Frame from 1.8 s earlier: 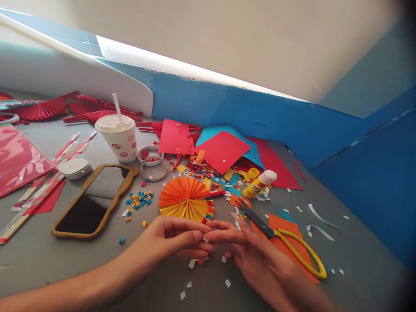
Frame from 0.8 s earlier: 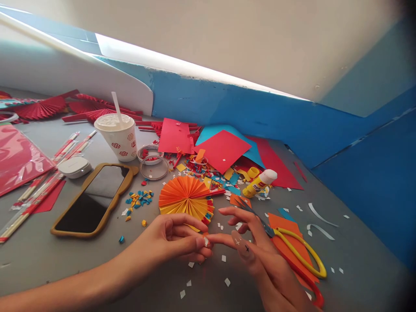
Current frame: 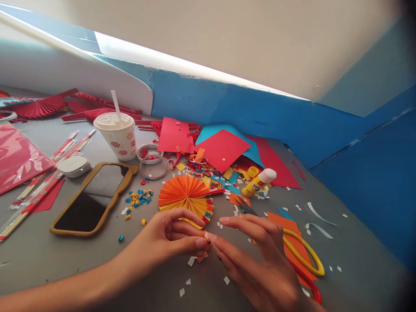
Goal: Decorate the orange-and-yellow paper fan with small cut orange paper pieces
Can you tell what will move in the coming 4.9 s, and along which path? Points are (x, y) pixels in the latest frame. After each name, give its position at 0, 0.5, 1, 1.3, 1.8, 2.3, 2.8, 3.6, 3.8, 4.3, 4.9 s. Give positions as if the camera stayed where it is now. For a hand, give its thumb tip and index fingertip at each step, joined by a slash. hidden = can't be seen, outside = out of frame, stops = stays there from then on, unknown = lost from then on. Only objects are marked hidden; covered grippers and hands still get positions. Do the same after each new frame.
small cut orange paper piece: (207, 237) (206, 239) (207, 244) (207, 243) (204, 232) (204, 227) (204, 231) (209, 241) (210, 239) (211, 237) (208, 235)
left hand: (209, 239)/(204, 227) (210, 247)/(201, 236) (209, 252)/(202, 246) (212, 248)/(204, 248) (208, 230)/(189, 225) (207, 229)/(189, 224) (207, 233)/(190, 225) (211, 242)/(196, 233) (213, 245)/(200, 234) (214, 239)/(210, 247) (212, 239)/(211, 245)
right hand: (230, 248)/(214, 238) (229, 249)/(211, 239) (227, 247)/(211, 244) (231, 246)/(213, 243) (226, 237)/(232, 246) (235, 246)/(229, 213) (231, 256)/(221, 226) (226, 253)/(213, 243) (230, 252)/(216, 242) (241, 266)/(212, 250) (240, 260)/(214, 239)

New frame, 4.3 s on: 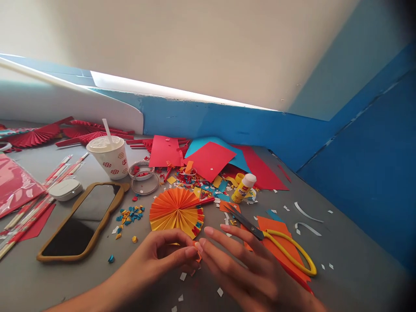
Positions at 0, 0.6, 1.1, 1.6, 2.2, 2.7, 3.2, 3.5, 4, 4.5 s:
small cut orange paper piece: (197, 244) (194, 242) (195, 247) (194, 249) (192, 245) (189, 238) (189, 237) (186, 232) (196, 231) (193, 260)
left hand: (200, 246)/(198, 255) (197, 245)/(198, 252) (199, 254)/(202, 260) (199, 250)/(200, 256) (189, 244)/(191, 245) (185, 243)/(189, 241) (186, 243)/(190, 244) (186, 239)/(188, 240) (191, 257)/(194, 268) (184, 254)/(192, 268)
right hand: (225, 268)/(199, 257) (223, 262)/(198, 245) (219, 258)/(198, 249) (224, 240)/(210, 234) (224, 245)/(208, 258) (226, 244)/(214, 240) (224, 269)/(208, 227) (219, 277)/(204, 227) (220, 263)/(203, 238) (210, 269)/(196, 266)

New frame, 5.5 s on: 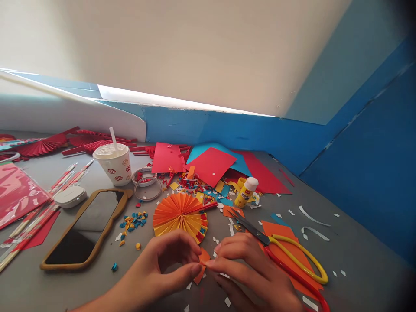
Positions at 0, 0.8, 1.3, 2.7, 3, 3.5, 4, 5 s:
small cut orange paper piece: (202, 263) (200, 252) (200, 254) (198, 238) stops
left hand: (202, 264)/(201, 258) (196, 254)/(196, 258) (192, 256)/(196, 260) (195, 238)/(196, 236) (198, 239)/(197, 240) (199, 239)/(198, 241) (200, 236)/(197, 242) (197, 235)/(193, 236)
right hand: (220, 272)/(208, 268) (218, 264)/(203, 252) (218, 264)/(204, 256) (211, 246)/(202, 246) (209, 247)/(198, 248) (208, 245)/(196, 242) (208, 247)/(197, 244) (212, 250)/(194, 244)

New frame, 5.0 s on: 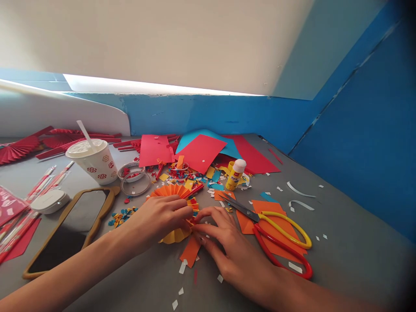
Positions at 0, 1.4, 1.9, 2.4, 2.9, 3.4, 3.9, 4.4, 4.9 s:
left hand: (188, 223)/(184, 224) (189, 221)/(186, 221) (190, 221)/(187, 221) (192, 220)/(187, 216) (183, 225)/(179, 217) (145, 195)/(175, 186) (148, 186)/(161, 182) (150, 190)/(167, 188) (152, 192)/(170, 191)
right hand: (202, 235)/(184, 232) (206, 223)/(193, 218) (208, 222)/(193, 217) (204, 232)/(189, 228) (208, 222)/(192, 217) (211, 195)/(206, 185) (200, 298)/(183, 292) (194, 284)/(179, 257) (198, 267)/(182, 248)

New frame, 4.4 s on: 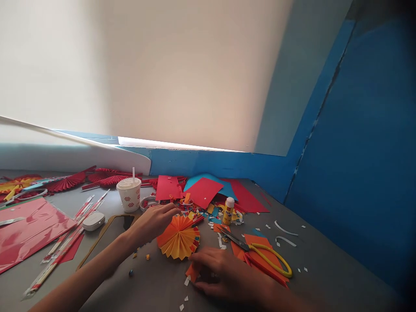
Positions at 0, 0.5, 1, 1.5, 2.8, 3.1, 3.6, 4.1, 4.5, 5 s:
orange-and-yellow paper fan: (178, 236) (178, 236) (178, 236) (178, 236) (188, 233) stops
orange paper scrap: (193, 271) (193, 270) (194, 265) (200, 258) (200, 265) stops
tiny blue paper piece: hidden hidden hidden hidden hidden hidden hidden hidden (201, 209) (193, 207)
left hand: (169, 214)/(180, 214) (171, 216)/(182, 217) (157, 230)/(156, 232) (155, 230)/(157, 226) (161, 231)/(163, 225) (162, 232)/(165, 226) (162, 231)/(164, 225) (177, 219)/(178, 219) (201, 209)/(205, 210) (190, 207)/(194, 204)
right hand: (197, 289)/(187, 267) (201, 278)/(189, 261) (200, 275)/(187, 264) (207, 266)/(196, 251) (210, 247)/(202, 243) (212, 242)/(199, 235) (213, 234)/(201, 227) (210, 233)/(201, 224) (203, 216)/(200, 210) (193, 208)/(191, 202)

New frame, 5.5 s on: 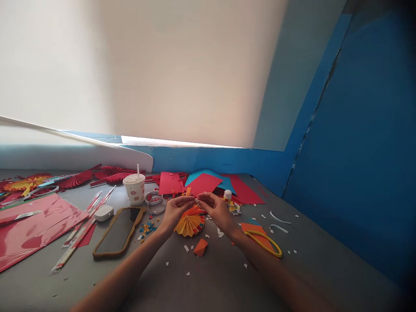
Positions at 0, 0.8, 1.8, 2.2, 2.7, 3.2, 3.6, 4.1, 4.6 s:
tiny blue paper piece: (196, 199) (197, 200) (189, 196) (188, 195) (192, 200) stops
right hand: (197, 200)/(195, 194) (200, 199)/(197, 194) (196, 208)/(195, 203) (191, 222)/(189, 215) (195, 211)/(192, 204) (197, 202)/(195, 197) stops

